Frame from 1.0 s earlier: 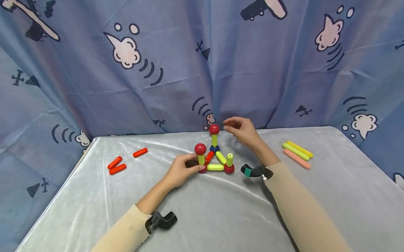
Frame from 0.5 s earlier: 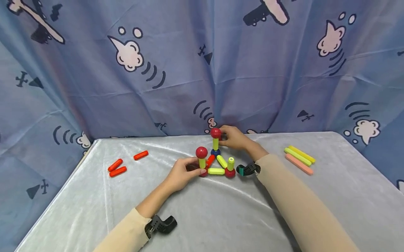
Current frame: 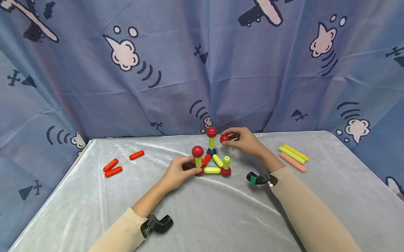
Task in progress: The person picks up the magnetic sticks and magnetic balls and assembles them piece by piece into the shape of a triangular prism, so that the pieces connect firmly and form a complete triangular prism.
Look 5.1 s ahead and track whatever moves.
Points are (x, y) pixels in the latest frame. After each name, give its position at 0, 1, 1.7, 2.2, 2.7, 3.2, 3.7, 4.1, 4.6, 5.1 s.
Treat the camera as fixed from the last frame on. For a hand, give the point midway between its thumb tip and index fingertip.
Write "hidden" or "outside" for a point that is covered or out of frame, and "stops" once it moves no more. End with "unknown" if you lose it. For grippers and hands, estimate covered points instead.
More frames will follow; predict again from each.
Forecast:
red magnetic ball: (225, 139) (227, 153) (227, 153) (227, 154) (226, 154) (226, 152) (227, 152) (227, 152) (227, 151) (207, 151)
short red magnetic stick: (137, 155) (137, 155) (137, 155) (140, 153) (166, 141) (212, 140) (214, 150) (213, 151) (212, 151) (203, 141)
left hand: (208, 166) (208, 166) (178, 148) (150, 153) (177, 141) (222, 141) (224, 151) (221, 151) (207, 170) (203, 151)
right hand: (227, 140) (231, 155) (232, 153) (232, 154) (231, 155) (232, 153) (232, 153) (231, 153) (232, 165) (229, 169)

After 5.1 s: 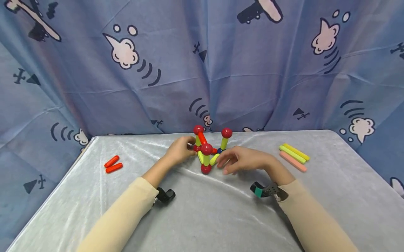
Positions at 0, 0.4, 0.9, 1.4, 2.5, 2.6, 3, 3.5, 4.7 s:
magnetic stick and ball structure: (210, 150) (211, 150) (211, 148) (210, 143) stops
red magnetic ball: (206, 149) (206, 149) (204, 146) (199, 140) stops
short red magnetic stick: (203, 139) (202, 139) (202, 136) (202, 130) stops
short red magnetic stick: (114, 168) (114, 168) (114, 168) (114, 168) (117, 166) (117, 165) (133, 152) (195, 131) (211, 138)
left hand: (203, 149) (209, 165) (211, 161) (208, 155) (130, 165) (129, 166) (147, 151) (206, 132) (210, 145)
right hand: (228, 167) (235, 147) (229, 147) (227, 147) (229, 134) (228, 134) (229, 133) (228, 133) (227, 140)

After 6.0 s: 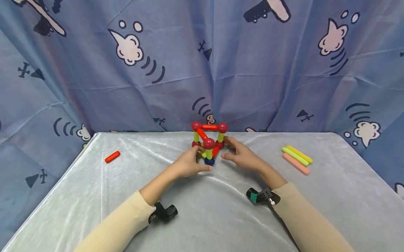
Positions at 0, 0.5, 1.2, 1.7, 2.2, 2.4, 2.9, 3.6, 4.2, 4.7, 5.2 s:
red magnetic ball: (196, 127) (210, 121) stops
short red magnetic stick: (210, 127) (217, 129) (217, 131) (217, 131) (217, 131) (217, 131) (217, 131) (217, 131) (217, 131) (220, 126) (221, 126)
short red magnetic stick: (202, 134) (204, 129) (206, 128) (206, 128) (206, 128) (206, 128) (206, 128) (206, 128) (206, 128) (208, 126) (209, 126)
short red magnetic stick: (112, 157) (112, 157) (115, 155) (117, 153) (153, 135) (174, 128) (205, 138) (211, 140) (210, 138) (216, 134) (217, 134)
left hand: (215, 159) (209, 154) (148, 140) (127, 155) (163, 137) (184, 130) (216, 139) (221, 142) (211, 136) stops
right hand: (229, 146) (231, 153) (231, 139) (228, 141) (228, 140) (228, 141) (228, 141) (227, 141) (229, 140) (235, 133) (240, 131)

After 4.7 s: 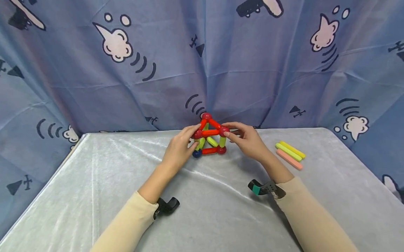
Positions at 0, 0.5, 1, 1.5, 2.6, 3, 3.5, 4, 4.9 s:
long peach magnetic stick: (289, 159) (289, 159) (289, 159) (287, 158) (252, 143) (224, 144) (212, 144) stops
right hand: (229, 130) (235, 129) (271, 130) (283, 147) (251, 135) (225, 138) (214, 142) (215, 143) (220, 148)

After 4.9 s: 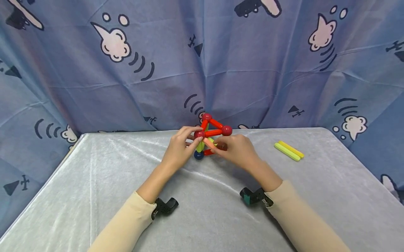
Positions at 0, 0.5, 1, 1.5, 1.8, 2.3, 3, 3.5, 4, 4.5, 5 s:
red magnetic ball: (206, 118) (208, 117) (208, 117) (210, 118) (204, 118) (194, 127) (197, 133) stops
short red magnetic stick: (217, 124) (216, 124) (216, 124) (218, 125) (216, 123) (206, 124) stops
short red magnetic stick: (204, 125) (203, 124) (204, 124) (205, 126) (205, 126) (213, 135) stops
short red magnetic stick: (213, 132) (211, 132) (212, 132) (214, 133) (217, 131) (218, 126) stops
long lime-green magnetic stick: (287, 151) (287, 151) (287, 151) (287, 151) (287, 151) (287, 151) (287, 151) (287, 151) (287, 151) (283, 153) (274, 140)
left hand: (209, 133) (206, 132) (207, 132) (210, 134) (214, 137) (218, 137) (208, 133) stops
right hand: (219, 147) (229, 149) (224, 148) (226, 147) (231, 140) (233, 126) (230, 134) (257, 131) (283, 137) (279, 146) (271, 133)

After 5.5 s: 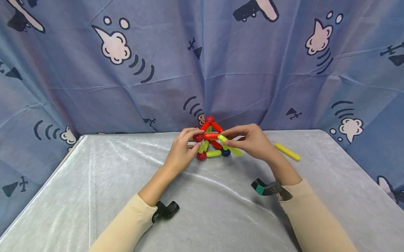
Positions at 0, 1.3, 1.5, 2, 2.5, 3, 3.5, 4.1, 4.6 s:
red magnetic ball: (199, 138) (199, 138) (199, 138) (200, 139) (201, 139) (201, 140) (205, 140) (220, 139) (220, 139)
short red magnetic stick: (205, 126) (205, 126) (205, 126) (207, 128) (208, 128) (208, 128) (210, 128) (206, 134) (208, 136)
short red magnetic stick: (211, 137) (211, 137) (211, 137) (214, 138) (215, 138) (215, 138) (218, 138) (218, 129) (217, 128)
short red magnetic stick: (217, 127) (217, 127) (217, 127) (219, 129) (220, 129) (220, 129) (222, 129) (206, 125) (206, 126)
long lime-green magnetic stick: (230, 146) (215, 150) (215, 150) (214, 149) (215, 149) (215, 148) (217, 148) (214, 140) (212, 132)
left hand: (209, 137) (211, 138) (211, 139) (210, 139) (211, 139) (212, 139) (215, 141) (225, 146) (206, 133)

